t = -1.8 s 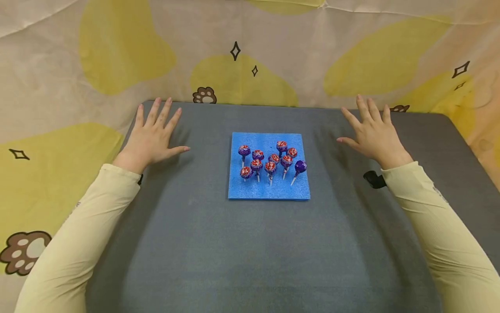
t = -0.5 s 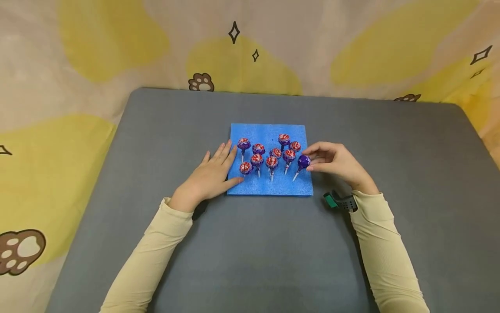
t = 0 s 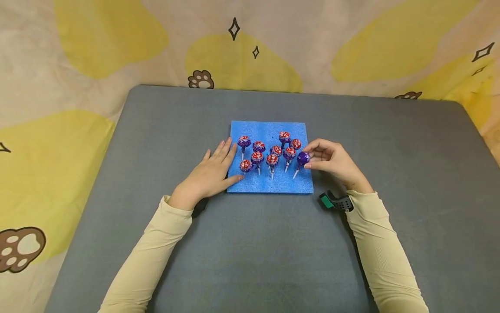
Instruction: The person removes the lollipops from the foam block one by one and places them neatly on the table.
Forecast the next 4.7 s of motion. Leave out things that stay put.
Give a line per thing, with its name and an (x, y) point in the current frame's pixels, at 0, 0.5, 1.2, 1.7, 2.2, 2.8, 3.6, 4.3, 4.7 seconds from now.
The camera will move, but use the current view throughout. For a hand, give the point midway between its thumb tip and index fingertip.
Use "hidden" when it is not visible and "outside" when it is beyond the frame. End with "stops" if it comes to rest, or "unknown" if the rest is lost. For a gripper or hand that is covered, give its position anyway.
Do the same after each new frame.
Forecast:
purple wrapped lollipop: (302, 162) (303, 160) (323, 144) stops
right hand: (301, 160) (303, 157) (323, 140) (317, 141) (319, 141) (320, 140) (322, 138) (310, 135) (297, 141)

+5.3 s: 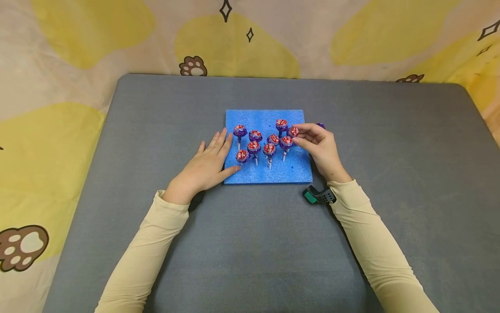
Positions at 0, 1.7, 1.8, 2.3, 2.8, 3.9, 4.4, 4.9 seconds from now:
purple and red wrapped lollipop: (292, 133) (333, 122) (333, 123) (332, 128) (330, 131) stops
right hand: (290, 133) (332, 119) (333, 120) (331, 123) (329, 124) (329, 128) (335, 122) (307, 128)

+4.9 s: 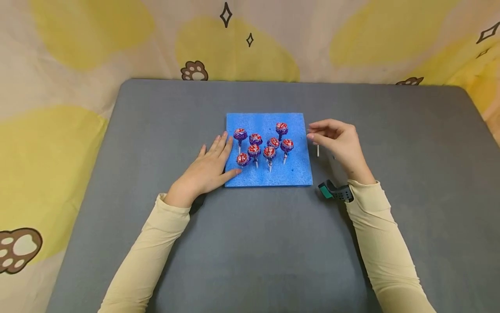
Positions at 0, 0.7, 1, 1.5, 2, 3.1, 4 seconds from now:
purple and red wrapped lollipop: (287, 148) (294, 148) (294, 148) (294, 147) (302, 139) (346, 130) (342, 135)
right hand: (307, 131) (294, 143) (294, 145) (293, 146) (302, 136) (348, 122) (342, 127)

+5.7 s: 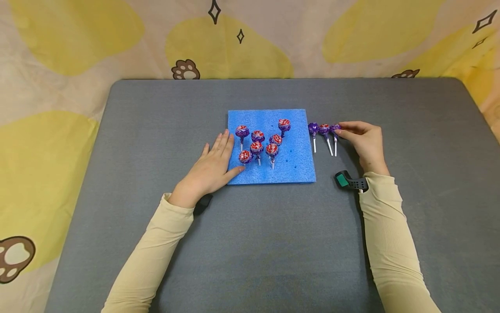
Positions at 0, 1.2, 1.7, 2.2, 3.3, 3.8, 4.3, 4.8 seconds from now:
purple and red wrapped lollipop: (284, 128) (284, 128) (284, 128) (284, 127) (285, 128) (288, 127) (292, 124) (310, 118)
right hand: (335, 126) (329, 120) (295, 125) (285, 125) (283, 127) (286, 126) (291, 123) (309, 116)

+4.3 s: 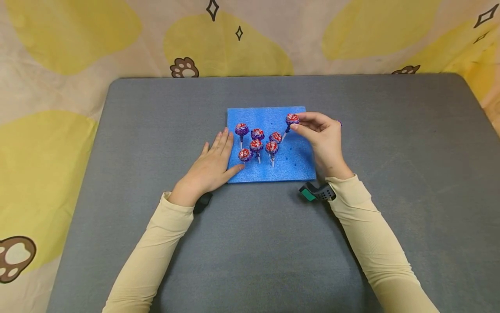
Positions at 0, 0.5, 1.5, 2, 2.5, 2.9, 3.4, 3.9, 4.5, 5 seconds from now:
purple and red wrapped lollipop: (291, 122) (309, 116) (349, 115) (347, 124) (346, 129) stops
right hand: (290, 121) (309, 113) (350, 111) (349, 120) (346, 122) (344, 123) (344, 126) (350, 122) (336, 113) (299, 126)

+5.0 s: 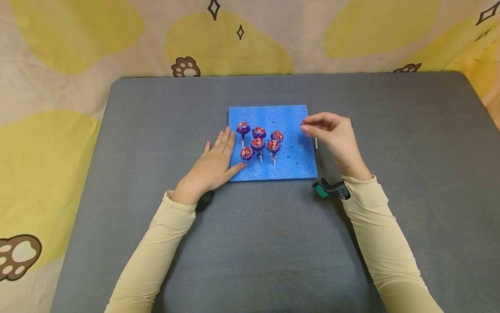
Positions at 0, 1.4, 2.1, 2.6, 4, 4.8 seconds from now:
purple and red wrapped lollipop: (277, 137) (277, 137) (281, 134) (289, 130) (349, 108) (363, 117)
right hand: (300, 125) (276, 137) (281, 133) (289, 127) (352, 104) (366, 112)

